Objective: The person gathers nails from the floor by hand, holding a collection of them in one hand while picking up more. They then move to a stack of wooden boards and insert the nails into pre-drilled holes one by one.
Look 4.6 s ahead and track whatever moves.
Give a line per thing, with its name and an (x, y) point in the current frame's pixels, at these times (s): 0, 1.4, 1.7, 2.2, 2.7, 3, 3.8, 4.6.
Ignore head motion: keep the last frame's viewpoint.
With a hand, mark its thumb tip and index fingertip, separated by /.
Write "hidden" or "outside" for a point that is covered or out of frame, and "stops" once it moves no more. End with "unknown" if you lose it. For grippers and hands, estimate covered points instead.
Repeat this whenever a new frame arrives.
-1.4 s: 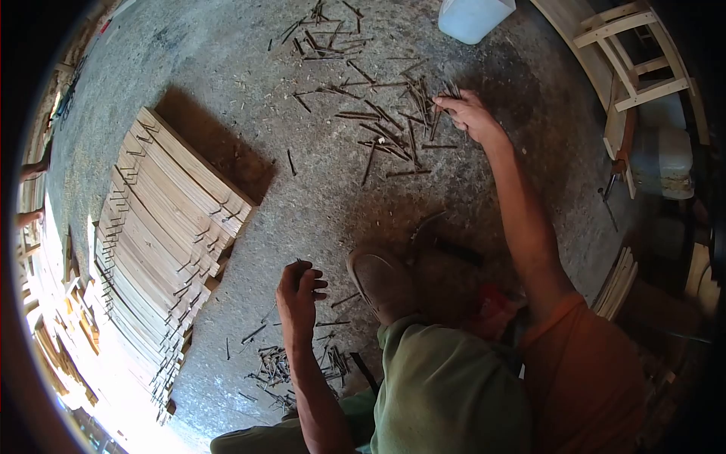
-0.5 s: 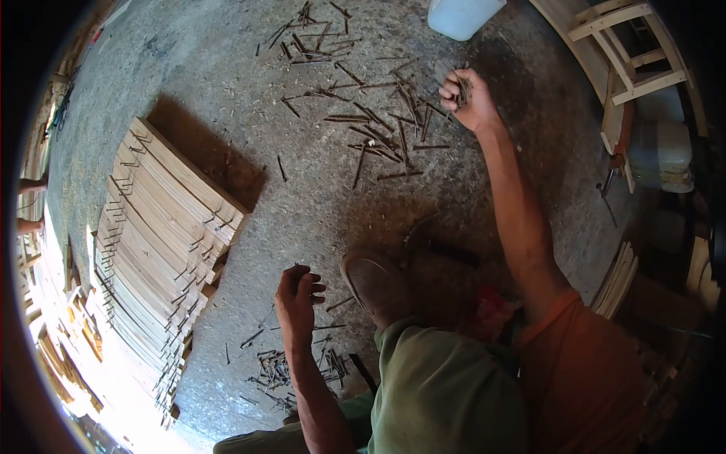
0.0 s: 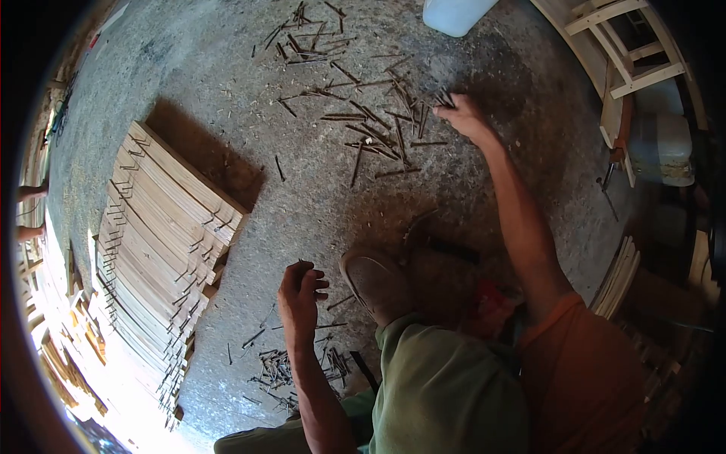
bunch of nails: (446, 100) (349, 169) (303, 243) (385, 178) (307, 208) (310, 199) (320, 191) (304, 210)
right hand: (437, 106)/(445, 105) (339, 164)/(326, 165) (301, 258)/(297, 256) (364, 186)/(360, 192) (317, 231)/(324, 204) (405, 82)/(402, 78) (372, 82)/(376, 78) (318, 170)/(326, 165)

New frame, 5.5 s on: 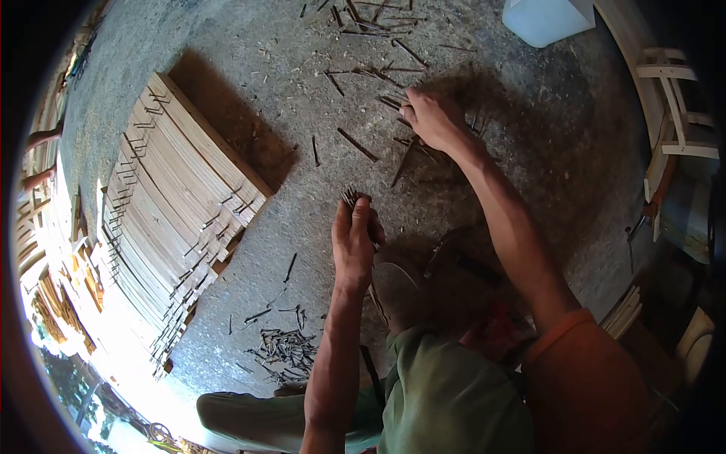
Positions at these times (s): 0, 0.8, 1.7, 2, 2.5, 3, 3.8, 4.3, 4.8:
bunch of nails: (353, 201) (341, 219) (329, 228) (337, 230) (334, 232) (366, 249) (368, 254) stops
left hand: (362, 200)/(371, 201) (353, 221)/(360, 223) (319, 230)/(340, 233) (325, 230)/(347, 232) (333, 224)/(352, 229) (352, 237)/(381, 244) (374, 243)/(386, 258) (371, 247)/(392, 243) (369, 239)/(378, 227)
right hand: (401, 111)/(412, 101) (398, 102)/(404, 93) (347, 255)/(347, 243) (339, 261)/(345, 246) (351, 275)/(360, 261) (453, 169)/(461, 165) (427, 203)/(435, 198) (455, 138)/(463, 134) (454, 149)/(452, 157)

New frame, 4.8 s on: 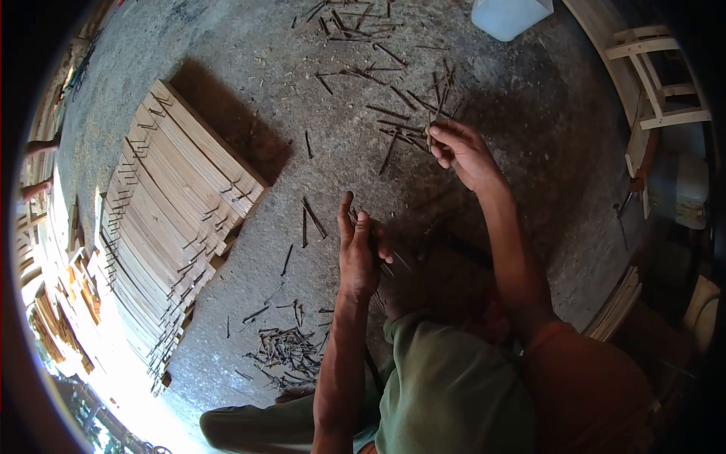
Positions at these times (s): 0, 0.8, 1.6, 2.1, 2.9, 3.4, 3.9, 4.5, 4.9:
bunch of nails: (365, 229) (365, 239) (271, 266) (286, 242) (321, 220) (354, 202) (349, 202) (368, 198) (363, 197)
left hand: (361, 214)/(369, 205) (358, 216)/(363, 207) (262, 254)/(272, 259) (284, 233)/(295, 238) (319, 209)/(329, 212) (352, 195)/(370, 193) (354, 196)/(363, 193) (368, 190)/(376, 192) (364, 194)/(373, 195)
right hand: (433, 129)/(432, 136) (393, 116)/(398, 108) (303, 222)/(311, 211) (308, 231)/(313, 224) (435, 98)/(446, 98) (365, 195)/(363, 191) (449, 77)/(454, 75) (428, 142)/(429, 142) (455, 103)/(460, 106)

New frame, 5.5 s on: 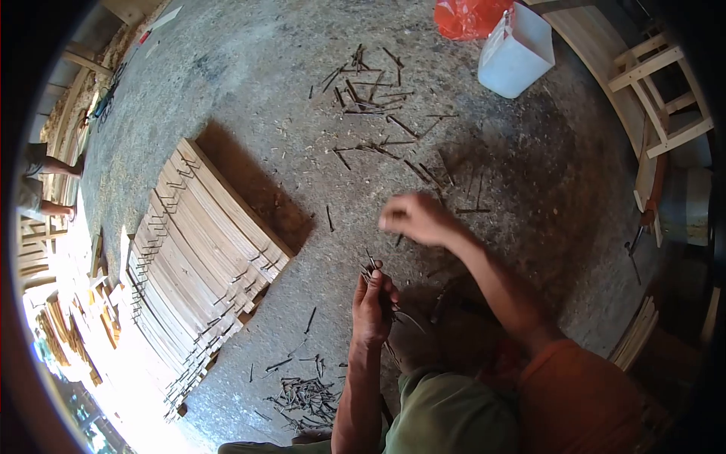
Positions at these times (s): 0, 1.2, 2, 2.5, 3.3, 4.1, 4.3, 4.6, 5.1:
bunch of nails: (372, 272) (327, 242) (328, 267) (336, 248) (336, 253) (337, 243) (338, 246) (344, 251) (342, 259)
long shiny nail: hidden hidden hidden hidden (374, 58) (362, 48) (360, 49) (366, 51) hidden
single nail: hidden hidden (377, 66) (338, 232) hidden hidden hidden hidden hidden
left hand: (374, 273)/(382, 267) (322, 237)/(338, 233) (325, 258)/(336, 258) (329, 238)/(345, 238) (339, 242)/(348, 254) (342, 233)/(353, 247) (345, 236)/(355, 249) (350, 241)/(359, 254) (347, 248)/(358, 262)
right hand: (386, 221)/(388, 216) (346, 252)/(344, 243) (382, 71)/(379, 75) (353, 239)/(351, 234) (389, 68)/(387, 75) (383, 57)/(376, 70) (383, 56)/(377, 69) (383, 57)/(381, 71) (404, 88)/(404, 94)

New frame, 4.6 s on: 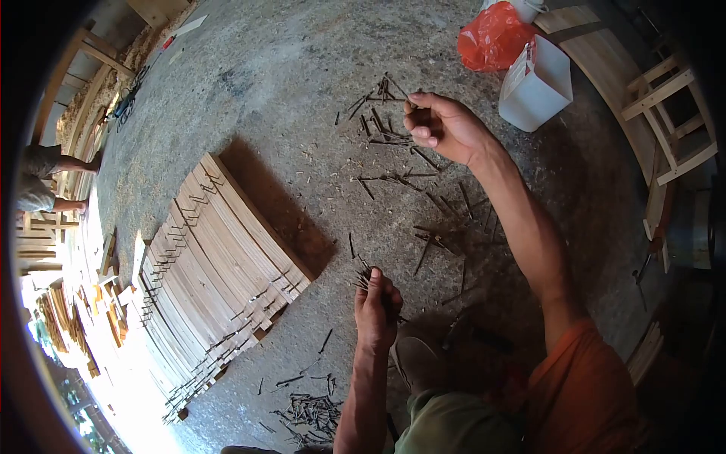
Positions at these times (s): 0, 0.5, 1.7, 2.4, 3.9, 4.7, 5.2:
bunch of nails: (368, 280) (365, 287) (364, 306) (356, 304) (356, 305) (315, 377) (265, 415)
single nail: hidden hidden hidden hidden hidden (441, 169) (355, 201)
left hand: (373, 271)/(382, 283) (371, 278)/(381, 291) (366, 299)/(376, 308) (360, 293)/(368, 302) (367, 292)/(373, 294) (318, 369)/(326, 373) (258, 410)/(264, 409)
right hand: (416, 97)/(413, 110) (432, 125)/(431, 132) (465, 150)/(467, 149) (409, 157)/(409, 151) (405, 170)/(409, 166) (444, 173)/(445, 170) (369, 211)/(370, 217)

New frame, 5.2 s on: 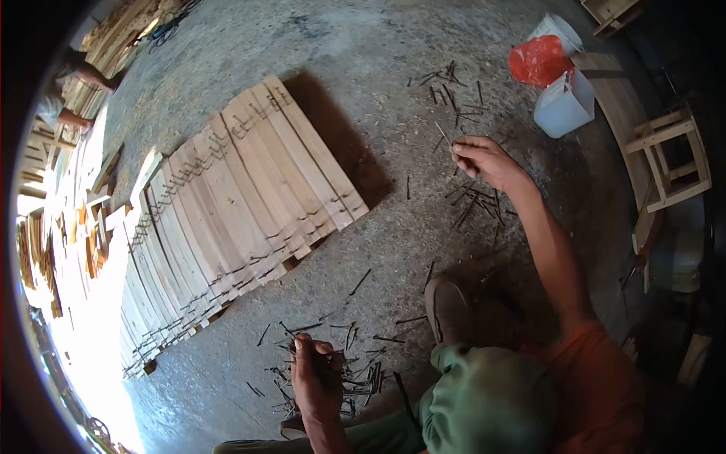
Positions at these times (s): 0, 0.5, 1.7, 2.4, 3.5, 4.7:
bunch of nails: (304, 350) (183, 420) outside (103, 381) (108, 385) (110, 377)
single nail: (445, 136) (147, 367) (110, 444) (88, 325) hidden hidden
left hand: (295, 343)/(304, 340) (173, 416)/(177, 405) (121, 452)/(118, 448) (102, 379)/(103, 378) (108, 384)/(109, 384) (109, 374)/(110, 375)
right hand: (455, 146)/(454, 152) (147, 375)/(154, 373) unknown

